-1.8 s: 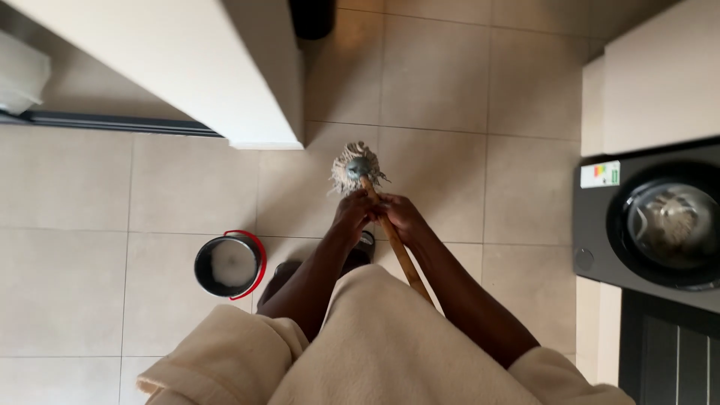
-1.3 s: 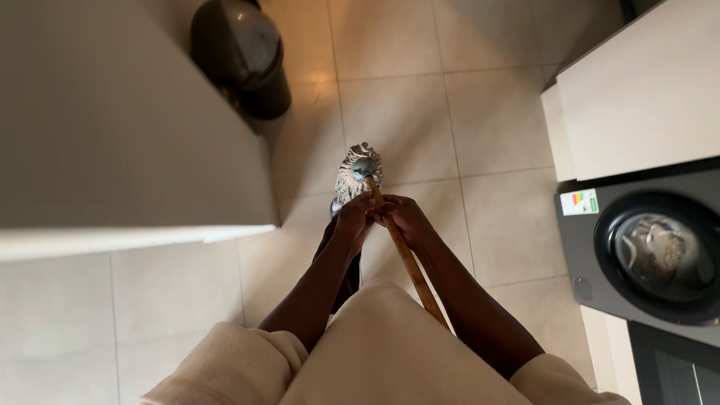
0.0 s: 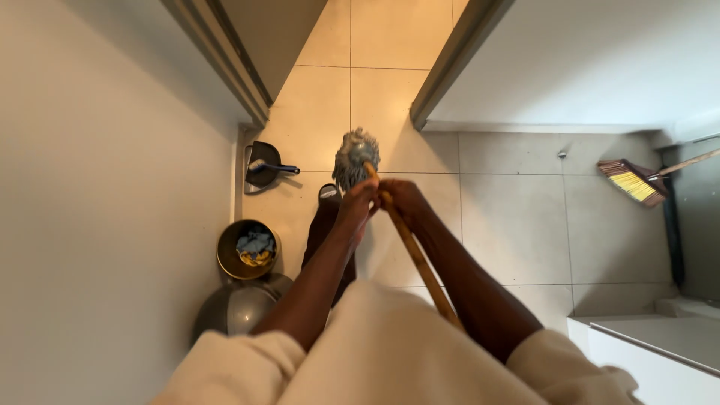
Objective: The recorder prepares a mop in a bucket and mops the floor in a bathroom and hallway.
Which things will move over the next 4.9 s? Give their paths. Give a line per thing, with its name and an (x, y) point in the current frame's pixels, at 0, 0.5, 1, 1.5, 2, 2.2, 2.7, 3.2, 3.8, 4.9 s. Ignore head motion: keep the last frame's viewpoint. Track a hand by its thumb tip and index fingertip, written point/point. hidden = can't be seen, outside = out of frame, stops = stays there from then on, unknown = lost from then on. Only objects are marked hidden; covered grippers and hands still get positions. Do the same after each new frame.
string mop with wooden handle: (379, 189) (379, 29) outside outside outside outside outside outside outside outside
left hand: (375, 182)/(382, 187) (376, 11)/(384, 23) outside outside outside outside outside outside outside outside
right hand: (381, 180)/(373, 185) (380, 28)/(374, 35) outside outside outside outside outside outside outside outside

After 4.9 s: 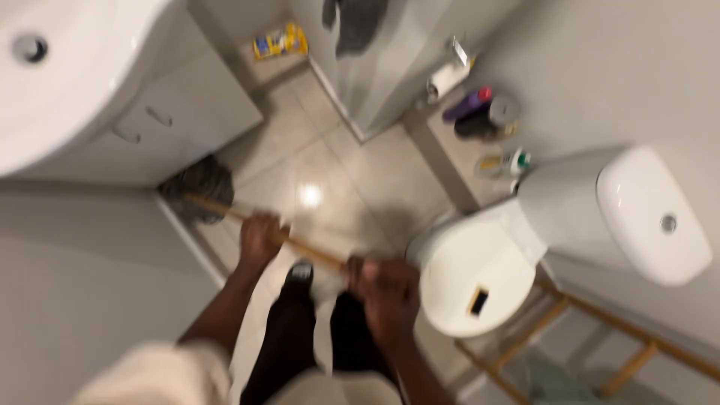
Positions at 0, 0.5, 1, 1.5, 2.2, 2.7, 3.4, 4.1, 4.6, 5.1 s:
string mop with wooden handle: (250, 219) (375, 150) (258, 224) (296, 283) (492, 235) (320, 374) outside outside outside outside
left hand: (289, 226)/(274, 236) (414, 170)/(411, 172) (334, 212)/(321, 222) (352, 263)/(340, 263) (505, 242)/(502, 244) (362, 318)/(356, 315) (494, 343)/(478, 340) outside outside outside
right hand: (376, 266)/(375, 294) (582, 259)/(574, 307) (491, 235)/(480, 276) (505, 357)/(501, 361) outside outside outside outside outside outside

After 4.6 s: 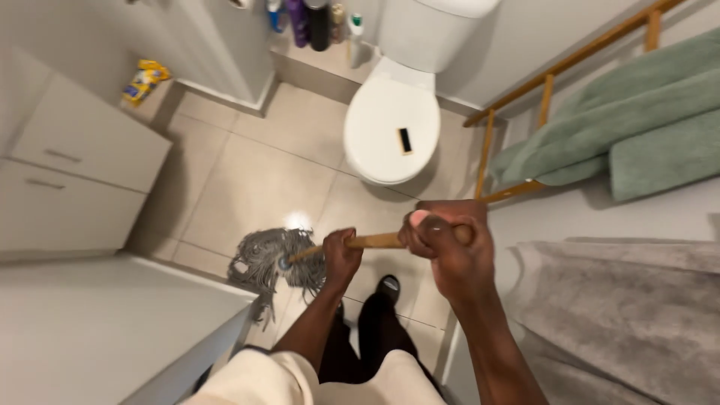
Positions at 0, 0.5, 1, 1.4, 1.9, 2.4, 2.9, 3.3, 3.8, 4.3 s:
string mop with wooden handle: (326, 247) (474, 212) (532, 152) (553, 178) (527, 183) (430, 279) (316, 339) (526, 378) (504, 401) outside
left hand: (359, 234)/(352, 230) (479, 230)/(462, 236) (522, 180)/(517, 182) (531, 218)/(513, 218) (513, 214)/(508, 207) (465, 290)/(457, 292) (337, 330)/(331, 330) (524, 372)/(514, 371) (530, 404)/(532, 404) outside
right hand: (417, 212)/(440, 248) (658, 203)/(680, 253) (641, 221)/(634, 244) (641, 224)/(635, 259) (518, 265)/(528, 281) outside outside outside outside outside

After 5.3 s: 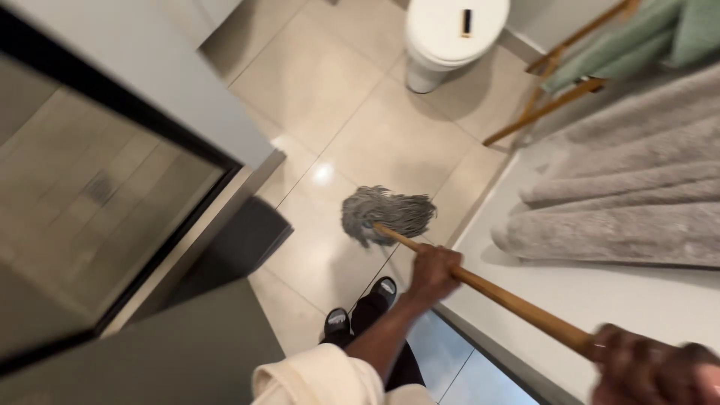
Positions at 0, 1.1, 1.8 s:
string mop with wooden handle: (417, 247) (470, 368) outside
left hand: (456, 274)/(452, 275) (511, 339)/(502, 335) (322, 381)/(319, 392)
right hand: (694, 362)/(664, 395) outside outside

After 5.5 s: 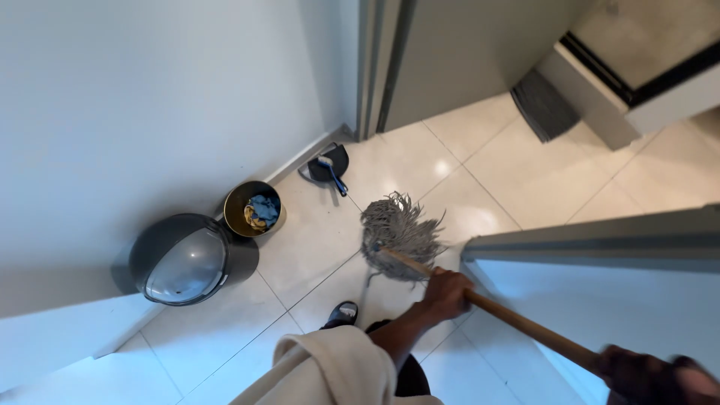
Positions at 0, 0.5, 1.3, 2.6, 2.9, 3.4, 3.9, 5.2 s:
string mop with wooden handle: (428, 272) (324, 263) (331, 263) (342, 262) (333, 259) (322, 262) (328, 254) (315, 263)
left hand: (470, 301)/(470, 302) (382, 280)/(377, 277) (382, 285)/(376, 284) (392, 282)/(391, 278) (388, 276)/(384, 276) (378, 266)/(362, 261) (386, 230)/(377, 236) (386, 231)/(372, 242)
right hand: (684, 374)/outside (474, 334)/(486, 375) (520, 338)/(523, 376) (531, 334)/(537, 375) (494, 319)/(501, 362) (419, 266)/(431, 307) (375, 198)/(394, 240) (371, 211)/(398, 249)

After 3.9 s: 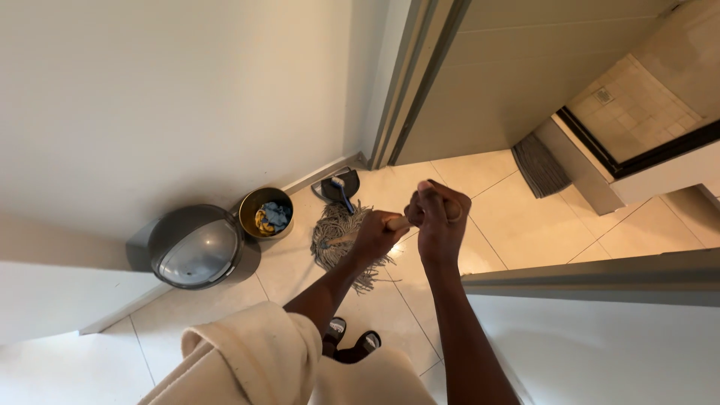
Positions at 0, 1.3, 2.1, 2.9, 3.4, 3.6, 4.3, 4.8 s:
string mop with wooden handle: (366, 233) (352, 240) (369, 249) (313, 213) (315, 220) (316, 232) outside outside
left hand: (409, 228)/(400, 232) (408, 230)/(395, 237) (428, 243)/(406, 256) (361, 235)/(357, 232) (364, 249)/(350, 244) (358, 262)/(343, 258) outside outside
right hand: (423, 182)/(432, 216) (421, 189)/(434, 224) (467, 222)/(480, 256) (379, 223)/(393, 252) (368, 254)/(376, 281) (355, 282)/(367, 305) outside outside

